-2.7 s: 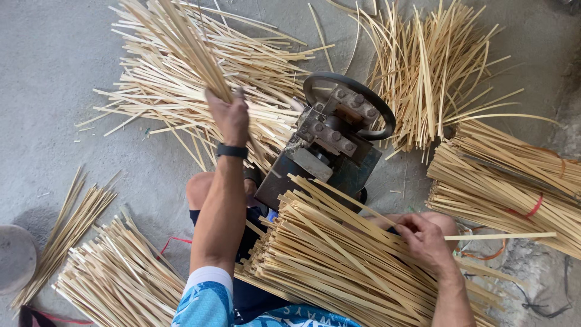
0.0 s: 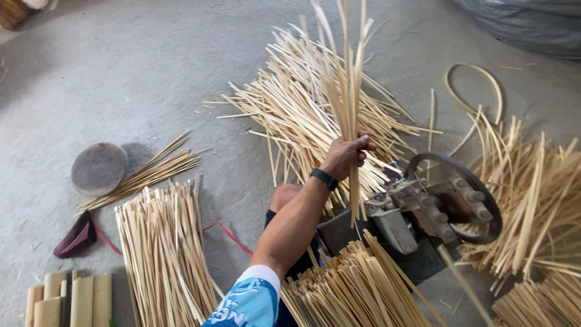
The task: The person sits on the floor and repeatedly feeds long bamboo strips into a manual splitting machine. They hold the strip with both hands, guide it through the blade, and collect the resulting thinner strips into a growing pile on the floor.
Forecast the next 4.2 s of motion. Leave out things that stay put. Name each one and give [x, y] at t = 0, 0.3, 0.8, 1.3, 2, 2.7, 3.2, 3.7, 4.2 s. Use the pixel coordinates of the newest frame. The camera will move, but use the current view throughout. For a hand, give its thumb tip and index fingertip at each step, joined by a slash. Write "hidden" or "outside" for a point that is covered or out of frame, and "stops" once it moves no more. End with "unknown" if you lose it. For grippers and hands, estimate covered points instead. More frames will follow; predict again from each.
bunch of thin split bamboo strips: [350, 114] [347, 108] [354, 123] [363, 123] [338, 114] [360, 114] [323, 99] [355, 113] [359, 114]
long bamboo strip: hidden [462, 291] [463, 297] [390, 178] hidden hidden hidden hidden hidden
long bamboo strip: hidden hidden hidden hidden [472, 304] [388, 172] hidden hidden hidden
long bamboo strip: hidden hidden hidden hidden hidden hidden [487, 313] [466, 293] [385, 167]
left hand: [366, 135]/[369, 134] [364, 131]/[365, 132] [378, 149]/[372, 147] [378, 144]/[381, 154] [355, 129]/[359, 136] [375, 137]/[380, 146] [346, 120]/[354, 126] [379, 144]/[374, 145] [376, 139]/[380, 148]

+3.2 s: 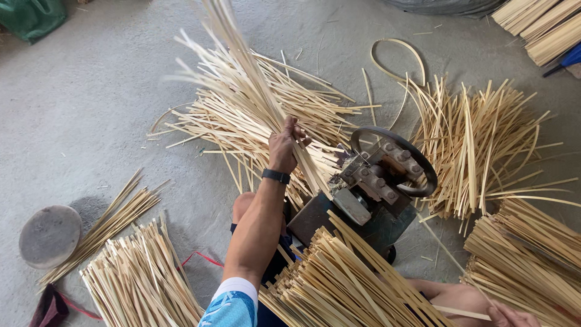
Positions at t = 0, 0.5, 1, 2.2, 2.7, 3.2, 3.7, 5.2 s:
bunch of thin split bamboo strips: [263, 102] [296, 110] [300, 109] [300, 115] [308, 120] [302, 116] [275, 105] [272, 107]
pale flat bamboo strip: [481, 316] outside outside outside outside outside outside [512, 324]
long bamboo strip: [458, 265] [435, 252] [337, 154] hidden hidden hidden hidden hidden
long bamboo strip: hidden hidden hidden [466, 285] [426, 246] [337, 154] hidden hidden
long bamboo strip: hidden hidden hidden hidden hidden [431, 319] [466, 287] hidden
left hand: [290, 118]/[300, 122] [325, 134]/[323, 136] [321, 130]/[328, 137] [324, 137]/[320, 138] [331, 143]/[327, 143] [322, 130]/[330, 140] [299, 118]/[301, 128] [294, 117]/[301, 123]
right hand: [476, 303]/[476, 294] [449, 274]/[454, 265] [428, 301]/[430, 296] [476, 301]/[487, 298] [439, 266]/[444, 257] [411, 300]/[409, 297] [461, 291]/[464, 281] [446, 304]/[441, 294]

